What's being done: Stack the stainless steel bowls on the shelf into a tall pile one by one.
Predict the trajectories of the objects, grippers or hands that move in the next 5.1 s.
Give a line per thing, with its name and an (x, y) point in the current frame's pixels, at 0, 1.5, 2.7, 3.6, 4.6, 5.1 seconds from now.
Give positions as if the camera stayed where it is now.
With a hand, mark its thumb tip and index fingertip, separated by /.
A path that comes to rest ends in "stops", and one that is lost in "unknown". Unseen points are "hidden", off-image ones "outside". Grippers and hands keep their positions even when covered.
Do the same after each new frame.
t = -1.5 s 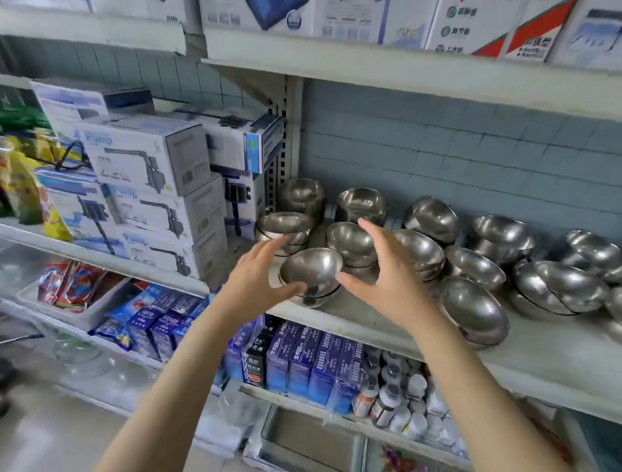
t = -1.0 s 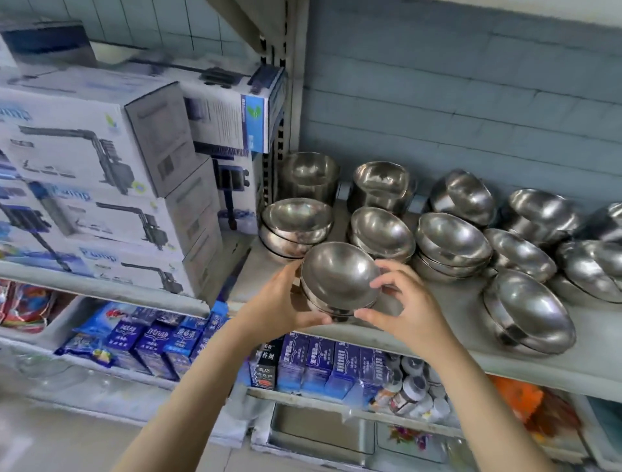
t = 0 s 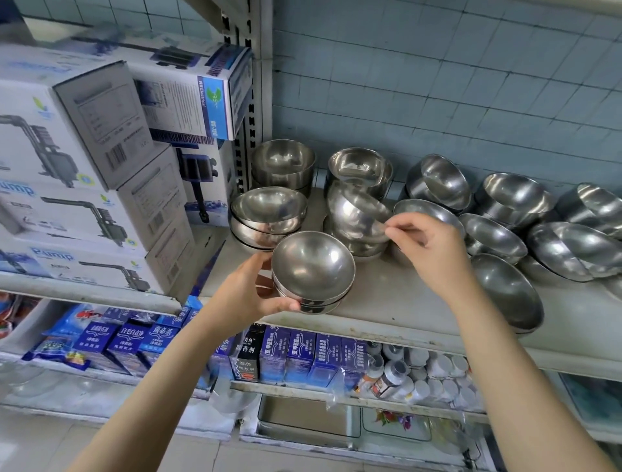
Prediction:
stack of two shallow steel bowls: (313, 272) (312, 295) (356, 290) (355, 290) (353, 289) (346, 266)
shallow steel bowl: (359, 211) (315, 259) (360, 275) (358, 277) (355, 277) (348, 256)
shallow steel bowl: (356, 245) (355, 199) (369, 247) (365, 247) (358, 267) (353, 248)
shallow steel bowl: (508, 291) (508, 291) (493, 288) (498, 259) (374, 236) (365, 217)
left hand: (307, 309)/(281, 253) (299, 303)/(279, 256) (358, 292)/(335, 226) (357, 296)/(336, 236) (350, 293)/(339, 240) (352, 273)/(331, 225)
right hand: (388, 230)/(384, 227) (377, 229)/(374, 226) (462, 295)/(501, 262) (468, 283)/(525, 239) (390, 256)/(413, 212) (404, 218)/(406, 202)

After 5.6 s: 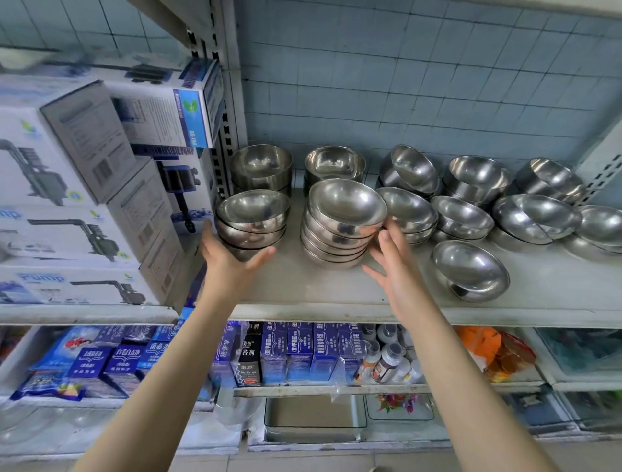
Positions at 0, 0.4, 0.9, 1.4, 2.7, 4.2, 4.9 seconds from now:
shallow steel bowl: (470, 271) (470, 271) (470, 271) (470, 271) (470, 271) (251, 241) (268, 234)
stack of three shallow steel bowls: (252, 223) (260, 236) (260, 260) (253, 257) (266, 253) (242, 281) (259, 275)
left hand: (274, 249)/(212, 222) (272, 265)/(237, 224) (258, 295)/(237, 240) (247, 288)/(235, 241) (284, 288)/(243, 239) (247, 298)/(231, 237) (277, 292)/(237, 240)
right hand: (379, 225)/(379, 209) (381, 246)/(376, 238) (275, 278)/(297, 223) (274, 281)/(290, 252) (392, 265)/(425, 249) (233, 268)/(275, 210) (415, 233)/(406, 225)

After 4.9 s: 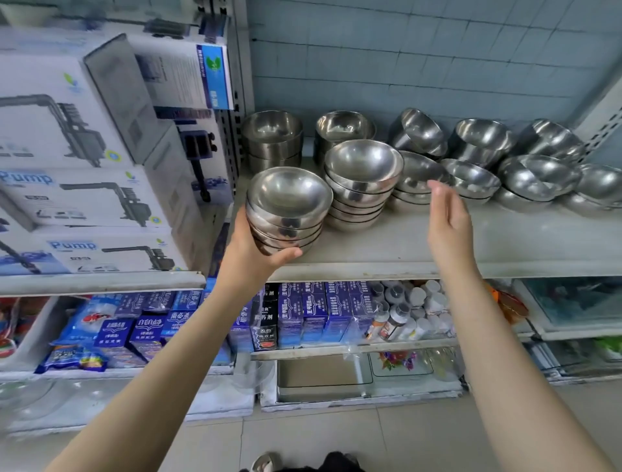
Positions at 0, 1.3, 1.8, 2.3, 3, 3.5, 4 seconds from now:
shallow steel bowl: (290, 198) (278, 221) (278, 222) (278, 223) (277, 219) (274, 218) (246, 214)
stack of three shallow steel bowls: (286, 236) (279, 241) (273, 242) (273, 243) (273, 238) (281, 237) (291, 239)
shallow steel bowl: (419, 172) (284, 184) (279, 187) (277, 186) (276, 182) (275, 182) (270, 179)
left hand: (304, 252)/(258, 205) (283, 255)/(252, 206) (274, 231)/(247, 184) (269, 233)/(243, 189) (281, 244)/(246, 184) (289, 250)/(241, 209) (285, 250)/(224, 218)
right hand: (434, 190)/(423, 184) (305, 210)/(306, 205) (294, 231)/(321, 187) (298, 230)/(314, 192) (301, 225)/(318, 187) (351, 225)/(381, 190) (357, 229)/(370, 193)

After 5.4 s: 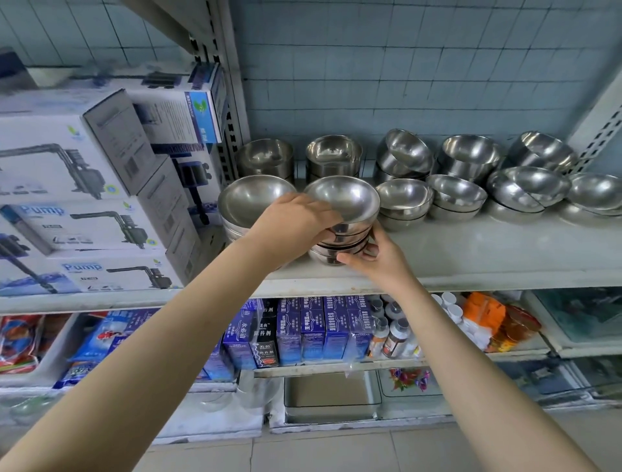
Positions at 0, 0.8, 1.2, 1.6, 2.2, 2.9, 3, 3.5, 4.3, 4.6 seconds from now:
stack of two shallow steel bowls: (402, 202) (402, 202) (402, 202) (402, 202) (402, 202) (420, 219) (418, 218) (417, 218) (425, 239) (420, 239)
shallow steel bowl: (457, 193) (457, 193) (457, 193) (457, 193) (457, 193) (458, 191) (455, 191) (461, 187) (426, 211) (414, 212)
shallow steel bowl: (454, 213) (454, 213) (454, 213) (454, 213) (454, 213) (454, 213) (454, 213) (454, 213) (454, 213) (451, 197)
left hand: (327, 231)/(337, 214) (335, 219)/(342, 204) (333, 223)/(334, 217) (351, 227)/(355, 202) (444, 231)/(383, 204) (429, 244)/(395, 208) (427, 244)/(389, 207) (426, 245)/(388, 210) (434, 253)/(403, 218) (424, 254)/(394, 221)
right hand: (337, 258)/(359, 218) (337, 249)/(359, 206) (337, 250)/(358, 209) (358, 247)/(382, 201) (473, 212)/(487, 186) (461, 211)/(484, 182) (455, 209)/(480, 181) (460, 205)/(482, 176) (444, 232)/(454, 191) (460, 222)/(461, 218)

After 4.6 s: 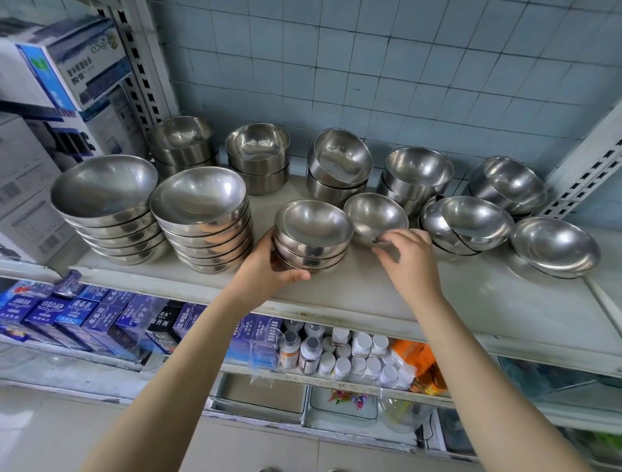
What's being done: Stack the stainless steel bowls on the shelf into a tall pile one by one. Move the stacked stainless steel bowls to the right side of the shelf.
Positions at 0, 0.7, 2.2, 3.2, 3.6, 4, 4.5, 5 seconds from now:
stack of two shallow steel bowls: (311, 260) (307, 260) (343, 258) (299, 259) stops
shallow steel bowl: (314, 228) (310, 245) (347, 244) (302, 246) stops
shallow steel bowl: (375, 218) (314, 216) (349, 215) (304, 233) stops
shallow steel bowl: (476, 222) (476, 222) (453, 179) (308, 206) stops
stack of two shallow steel bowls: (447, 239) (447, 239) (447, 239) (447, 239) (447, 239) (447, 239) (456, 228) (447, 241)
stack of two shallow steel bowls: (551, 249) (551, 249) (551, 249) (551, 249) (551, 249) (551, 249) (545, 247) (539, 246)
left hand: (309, 279)/(291, 233) (310, 278)/(294, 230) (347, 268)/(329, 233) (306, 270)/(279, 229) (299, 291)/(283, 264) (457, 289)/(423, 229) (475, 258)/(426, 214) (473, 274)/(423, 226)
right hand: (374, 248)/(380, 244) (331, 240)/(331, 240) (464, 207)/(459, 198) (339, 228)/(344, 201) (389, 240)/(392, 217) (540, 266)/(552, 245) (550, 265)/(580, 230) (533, 273)/(585, 228)

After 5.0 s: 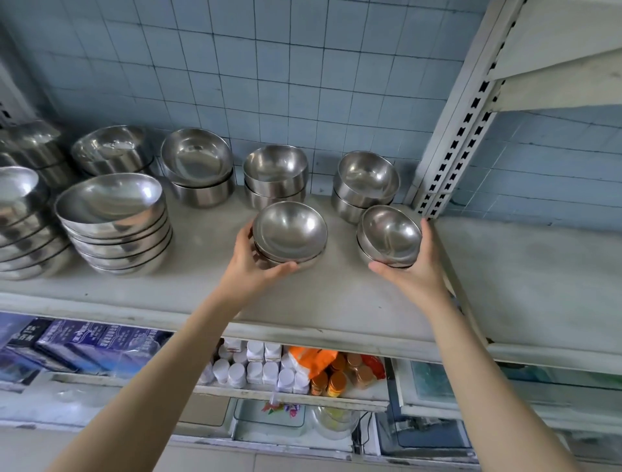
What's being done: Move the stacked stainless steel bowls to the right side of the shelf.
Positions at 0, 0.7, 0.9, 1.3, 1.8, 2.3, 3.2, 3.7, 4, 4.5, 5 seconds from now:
stack of two shallow steel bowls: (290, 236) (280, 260) (281, 267) (284, 267) (280, 266) (211, 261) (219, 264) stops
stack of two shallow steel bowls: (389, 237) (295, 218) (289, 229) (288, 229) (287, 228) (216, 224) (210, 228) stops
stack of two deep steel bowls: (364, 186) (364, 186) (364, 186) (364, 186) (364, 186) (364, 186) (364, 186) (366, 186) (382, 206) (389, 223) (397, 237)
stack of two deep steel bowls: (276, 176) (276, 176) (276, 176) (276, 176) (276, 176) (276, 176) (276, 176) (276, 176) (276, 176) (275, 179) (311, 176)
left hand: (300, 268)/(264, 222) (294, 278)/(259, 236) (291, 275)/(260, 234) (291, 277)/(262, 232) (286, 275)/(257, 231) (221, 272)/(187, 227) (341, 233)/(311, 198) (372, 221)/(344, 197) (380, 237)/(351, 207) (310, 203)/(240, 193) (336, 201)/(298, 170)
right hand: (370, 264)/(424, 217) (274, 253)/(329, 190) (271, 267)/(324, 202) (278, 256)/(320, 191) (274, 262)/(314, 198) (193, 261)/(242, 193) (381, 208)/(410, 188) (371, 204)/(398, 161) (390, 216)/(406, 177) (376, 261)/(408, 214) (385, 274)/(410, 232)

